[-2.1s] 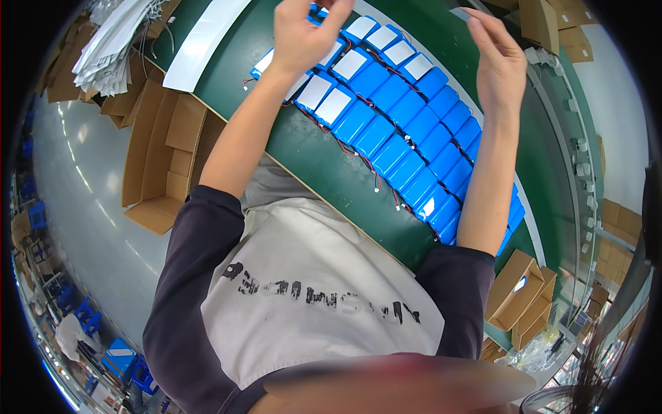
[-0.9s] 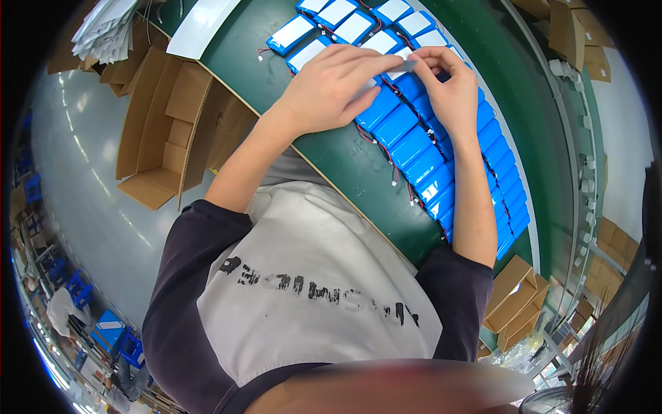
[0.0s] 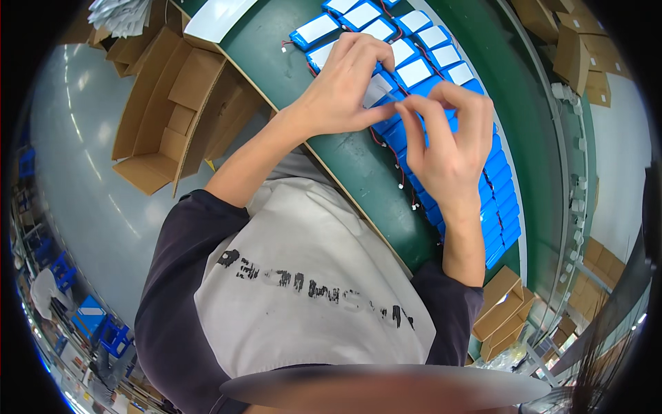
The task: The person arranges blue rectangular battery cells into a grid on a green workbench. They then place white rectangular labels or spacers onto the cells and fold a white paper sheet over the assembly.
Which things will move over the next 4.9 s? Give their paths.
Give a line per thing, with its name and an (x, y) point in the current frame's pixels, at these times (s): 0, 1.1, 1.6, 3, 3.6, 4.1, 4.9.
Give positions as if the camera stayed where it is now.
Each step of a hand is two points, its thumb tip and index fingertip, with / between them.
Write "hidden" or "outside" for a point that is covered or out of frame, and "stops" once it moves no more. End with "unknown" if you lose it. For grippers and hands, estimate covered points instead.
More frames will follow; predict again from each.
white rectangular label: (376, 90) (390, 110) stops
long white label sheet: (218, 14) (205, 16) outside (368, 139) (323, 57) (271, 43) (323, 59)
white rectangular label: hidden hidden hidden hidden (467, 105) (465, 86) (524, 225)
white rectangular label: hidden hidden hidden hidden (455, 135) (473, 102) (521, 236)
white rectangular label: hidden hidden hidden hidden (445, 164) (479, 118) (520, 247)
white rectangular label: hidden hidden hidden hidden (432, 192) (486, 134) (519, 257)
left hand: (389, 98)/(395, 67) (275, 31)/(278, 12) outside (381, 86)/(395, 73) (320, 9)/outside (421, 55)/(442, 40) (457, 115)/(480, 107)
right hand: (407, 104)/(418, 100) (405, 102)/(408, 97) (411, 82)/(437, 42) (414, 131)/(430, 95) (483, 136)/(472, 119) (483, 89)/(481, 93) (534, 225)/(535, 215)

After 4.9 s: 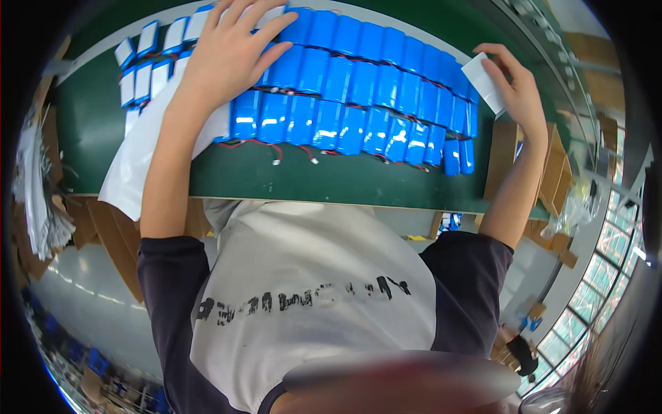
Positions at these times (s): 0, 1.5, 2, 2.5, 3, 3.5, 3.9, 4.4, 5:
white rectangular label: (475, 68) (476, 93) stops
white rectangular label: (483, 82) (476, 120) (477, 122) stops
white rectangular label: (490, 94) (484, 134) (483, 130) (486, 156) (481, 162) (479, 159) (465, 157) (461, 158) (465, 165)
white rectangular label: (498, 106) hidden hidden hidden (493, 161) (491, 166) (477, 164) (470, 156) (485, 184)
left hand: (282, 47)/(292, 17) (460, 96)/(471, 86) (453, 129)/(470, 125) (454, 130)/(469, 121) (429, 178)/(460, 169) (441, 179)/(458, 164) (445, 156)/(455, 147) (438, 171)/(461, 158) (445, 177)/(463, 165)
right hand: (484, 60)/(477, 50) (485, 112)/(481, 97) (480, 113)/(478, 99) (493, 143)/(495, 133) (485, 170)/(499, 148) (490, 171)/(494, 159) (476, 167)/(478, 154) (471, 160)/(475, 148) (493, 186)/(498, 179)

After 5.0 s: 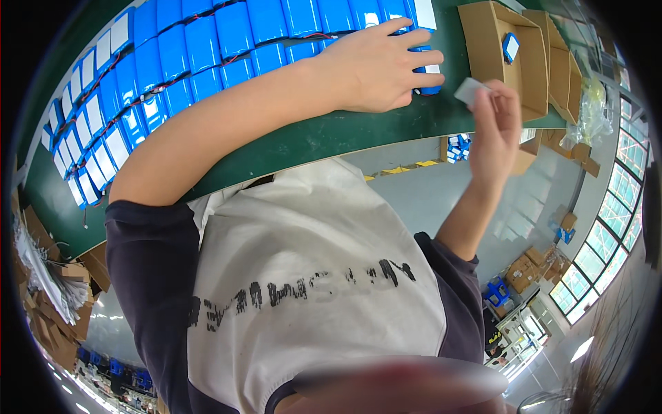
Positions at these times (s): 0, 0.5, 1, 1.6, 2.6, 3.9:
long white label sheet: hidden hidden hidden hidden (193, 143) (163, 209)
white rectangular label: (431, 72) hidden hidden (413, 72) stops
white rectangular label: (471, 92) (411, 78) (405, 75) (382, 79) stops
left hand: (410, 95)/(432, 74) (349, 79)/(370, 60) (362, 93)/(390, 67) (244, 87)/(254, 61) (216, 165)/(221, 164) (172, 234)/(170, 237)
right hand: (481, 93)/(486, 83) (418, 70)/(421, 63) (410, 64)/(417, 56) (411, 85)/(418, 52) (158, 209)/(144, 219) (144, 239)/(128, 246)

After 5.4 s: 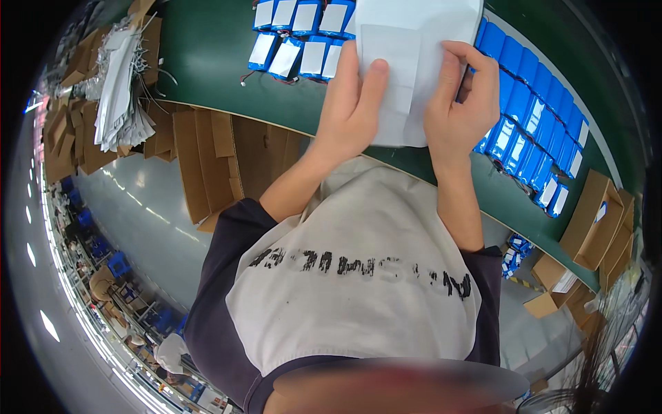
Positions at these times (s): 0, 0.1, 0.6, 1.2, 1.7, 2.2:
long white label sheet: (412, 64) (407, 70) (361, 58) (384, 61) (413, 60) (366, 55)
left hand: (376, 57)/(384, 44) (376, 62)/(384, 47) (328, 33)/(341, 38) (328, 40)/(350, 33) (344, 45)/(373, 48) (348, 63)/(343, 51)
right hand: (445, 52)/(449, 45) (443, 55)/(444, 46) (389, 97)/(406, 59) (392, 77)/(400, 69) (395, 81)/(401, 76) (391, 92)/(405, 43)

